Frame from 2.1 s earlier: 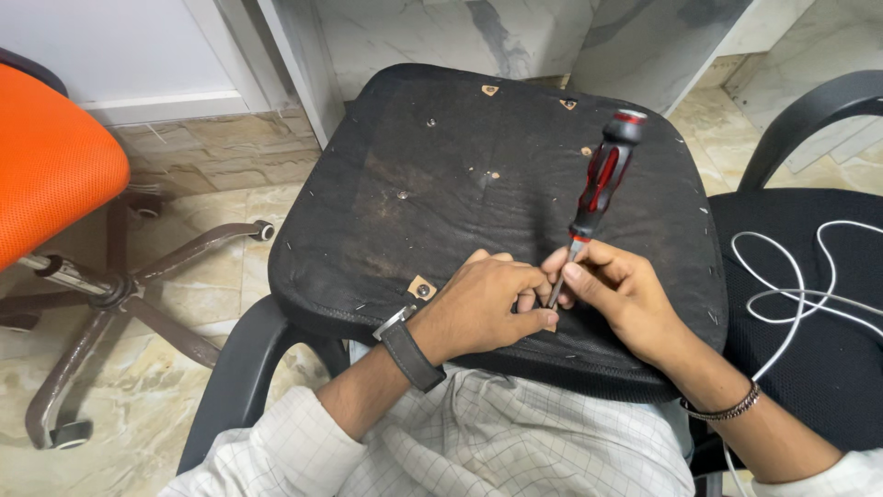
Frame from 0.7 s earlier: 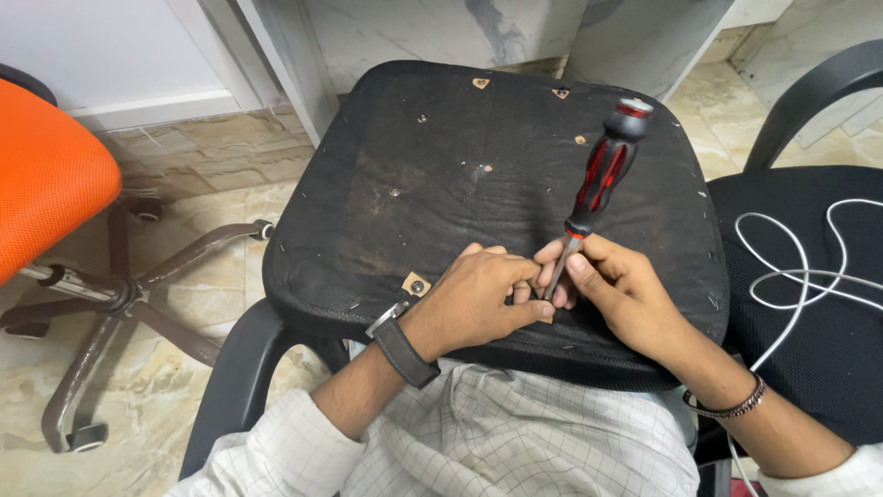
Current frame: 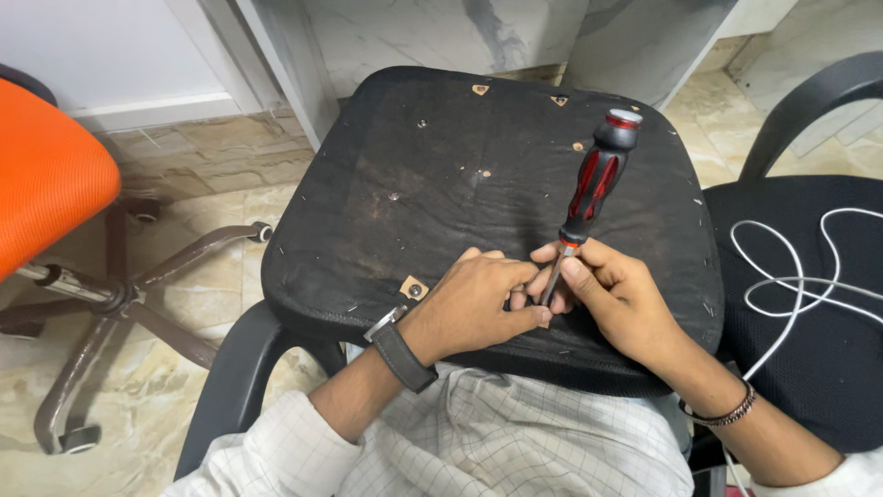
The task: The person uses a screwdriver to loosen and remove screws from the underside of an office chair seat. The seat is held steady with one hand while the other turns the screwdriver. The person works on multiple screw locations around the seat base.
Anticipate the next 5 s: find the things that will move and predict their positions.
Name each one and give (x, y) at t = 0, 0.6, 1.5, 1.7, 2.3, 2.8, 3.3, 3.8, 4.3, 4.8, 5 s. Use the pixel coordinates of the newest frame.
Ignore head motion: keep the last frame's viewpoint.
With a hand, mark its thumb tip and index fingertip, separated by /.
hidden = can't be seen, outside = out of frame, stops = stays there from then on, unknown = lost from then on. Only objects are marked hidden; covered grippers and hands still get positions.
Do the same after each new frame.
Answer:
red and black screwdriver: (589, 197) (602, 195) (597, 197) (593, 193) (587, 191) (601, 196) (598, 194) (597, 193) (592, 194) (581, 185) (578, 180)

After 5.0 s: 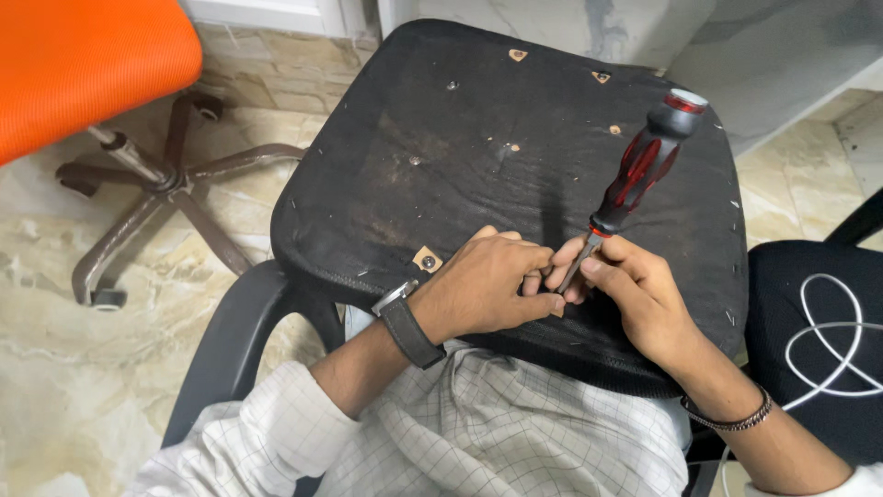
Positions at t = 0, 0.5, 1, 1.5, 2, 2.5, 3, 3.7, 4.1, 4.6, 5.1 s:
red and black screwdriver: (628, 186) (623, 183) (621, 183) (644, 191) (641, 184) (645, 184) (663, 195) (664, 200) (650, 188) (660, 215) (664, 211)

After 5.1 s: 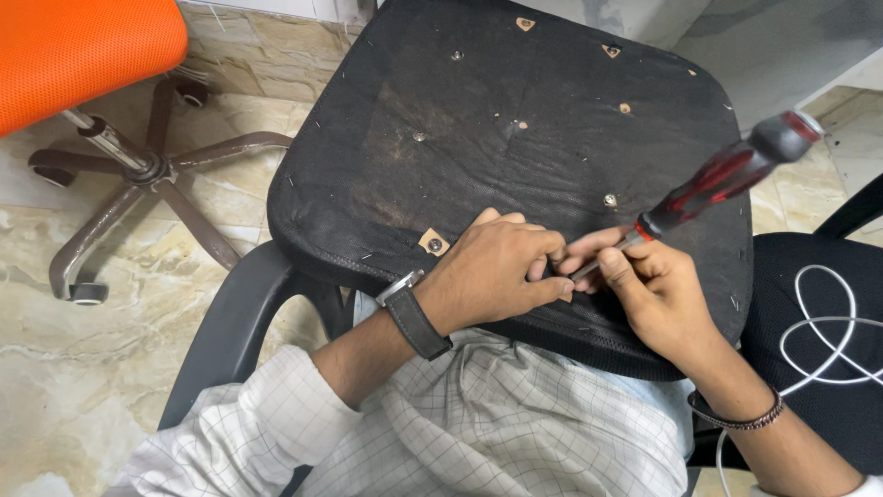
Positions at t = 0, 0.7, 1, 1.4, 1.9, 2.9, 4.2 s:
red and black screwdriver: (686, 200) (666, 177) (678, 192) (687, 201) (681, 197) (666, 181) (670, 189)

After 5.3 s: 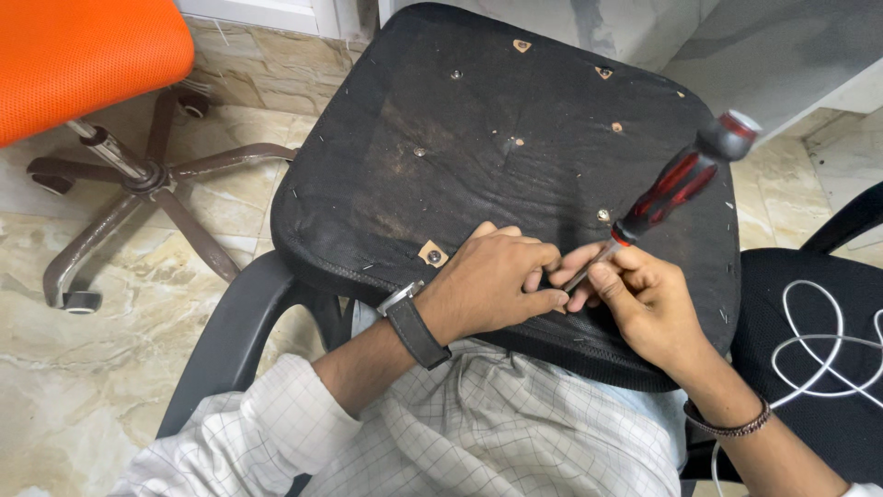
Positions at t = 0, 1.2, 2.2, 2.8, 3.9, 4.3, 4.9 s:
red and black screwdriver: (658, 200) (663, 197) (648, 204) (640, 202) (670, 215) (671, 225) (665, 212)

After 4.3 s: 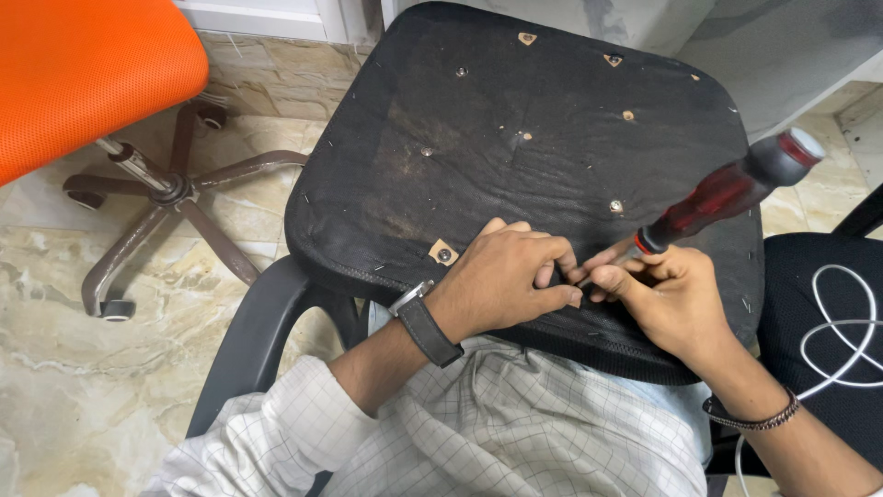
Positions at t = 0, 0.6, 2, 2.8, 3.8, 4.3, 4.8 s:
red and black screwdriver: (688, 214) (681, 201) (675, 192) (676, 186) (695, 211) (691, 199) (698, 207)

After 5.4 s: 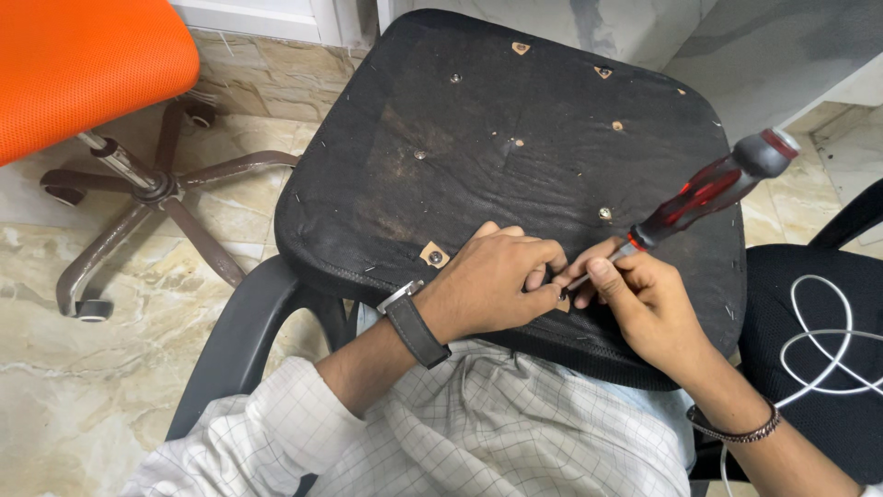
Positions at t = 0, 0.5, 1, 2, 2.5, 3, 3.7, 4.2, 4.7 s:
red and black screwdriver: (682, 210) (673, 213) (668, 203) (683, 218) (678, 218) (668, 207) (680, 211) (680, 210) (697, 231)
right hand: (594, 262)/(570, 280) (592, 271)/(565, 278) (592, 270)/(567, 268) (581, 276)/(567, 277) (587, 275)/(575, 274) (591, 268)/(573, 274) (593, 266)/(571, 279) (601, 263)/(576, 270) (583, 276)/(577, 283)

